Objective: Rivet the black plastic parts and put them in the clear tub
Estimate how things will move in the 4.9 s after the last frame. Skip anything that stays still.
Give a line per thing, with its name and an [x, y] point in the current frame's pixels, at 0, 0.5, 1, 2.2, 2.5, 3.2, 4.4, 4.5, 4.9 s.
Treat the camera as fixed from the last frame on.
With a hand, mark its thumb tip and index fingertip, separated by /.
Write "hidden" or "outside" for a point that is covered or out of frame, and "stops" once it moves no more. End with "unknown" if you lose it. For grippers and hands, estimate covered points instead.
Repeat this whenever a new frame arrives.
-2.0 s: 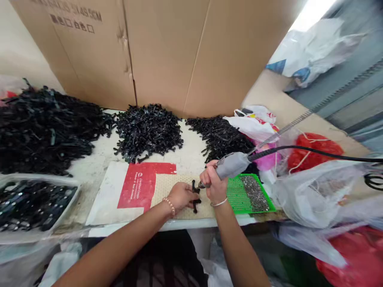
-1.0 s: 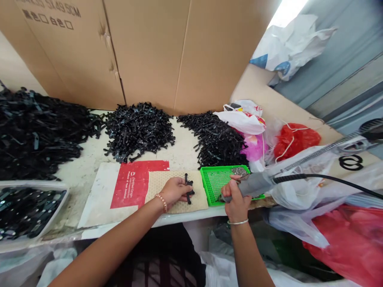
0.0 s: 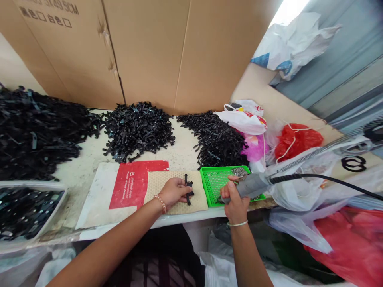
grey electric screwdriver: [248, 187] [247, 186] [247, 185] [264, 182] [232, 172] [231, 174] [222, 176] [219, 174] [260, 170]
right hand: [229, 181]/[231, 179] [228, 180]/[230, 178] [228, 181]/[230, 178] [240, 175]/[237, 171] [212, 169]/[212, 167] [212, 170]/[212, 169] [202, 175]/[202, 176] [198, 175]/[199, 176] [230, 165]/[231, 162]

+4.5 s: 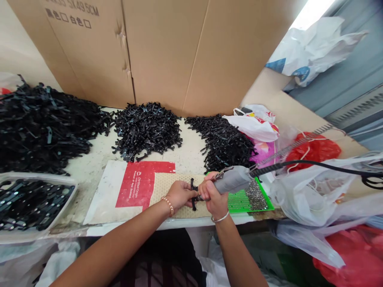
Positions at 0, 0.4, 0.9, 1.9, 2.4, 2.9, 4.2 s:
grey electric screwdriver: [229, 181] [274, 181] [243, 156] [242, 158] [241, 163] [241, 170] [238, 174]
right hand: [207, 181]/[207, 181] [242, 172]/[242, 169] [229, 153]/[228, 153] [226, 155]/[226, 154] unknown

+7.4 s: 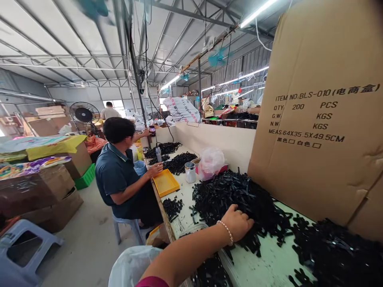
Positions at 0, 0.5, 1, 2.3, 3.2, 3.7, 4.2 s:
left hand: [249, 225]/[250, 223] [239, 212]/[242, 209] unknown

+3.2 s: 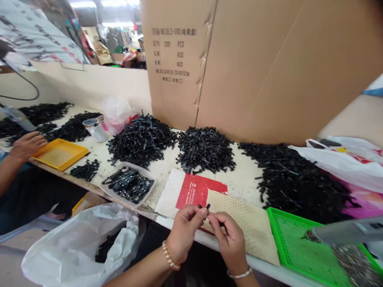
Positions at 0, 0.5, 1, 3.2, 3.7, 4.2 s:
black plastic cross-shaped assembly: [207, 212] [197, 198] [189, 186] [199, 215] [206, 217] [204, 217]

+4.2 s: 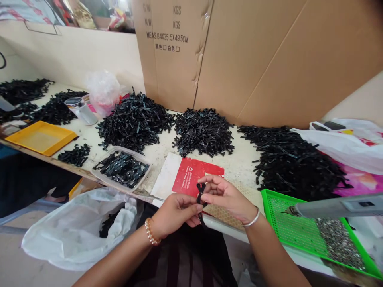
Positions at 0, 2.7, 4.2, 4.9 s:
grey electric screwdriver: [341, 207] [341, 207] [359, 185] [350, 185]
black plastic cross-shaped assembly: [200, 201] [216, 192] [252, 204] [252, 204]
left hand: [208, 207]/[203, 213] [225, 194]/[218, 194] [260, 207]/[255, 205] [261, 208]/[255, 205]
right hand: [201, 197]/[198, 183] [275, 216]/[319, 212] [305, 179]/[291, 178] [296, 178]/[287, 177]

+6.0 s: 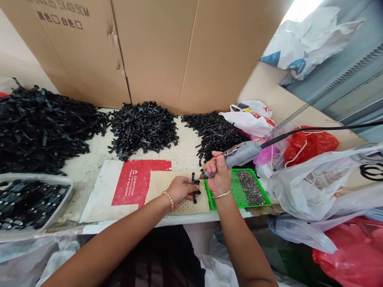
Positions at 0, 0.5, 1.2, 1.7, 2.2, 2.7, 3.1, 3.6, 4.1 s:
grey electric screwdriver: [236, 157] [236, 157] [231, 158] [224, 156] [239, 154] [238, 153] [237, 154] [234, 155] [240, 169]
right hand: [220, 156]/[214, 155] [219, 157]/[213, 157] [213, 158]/[209, 160] [209, 161]/[206, 161] [223, 151]/[219, 153] [221, 152]/[219, 155] [221, 152]/[219, 155] [217, 153]/[218, 157] [227, 166]/[218, 166]

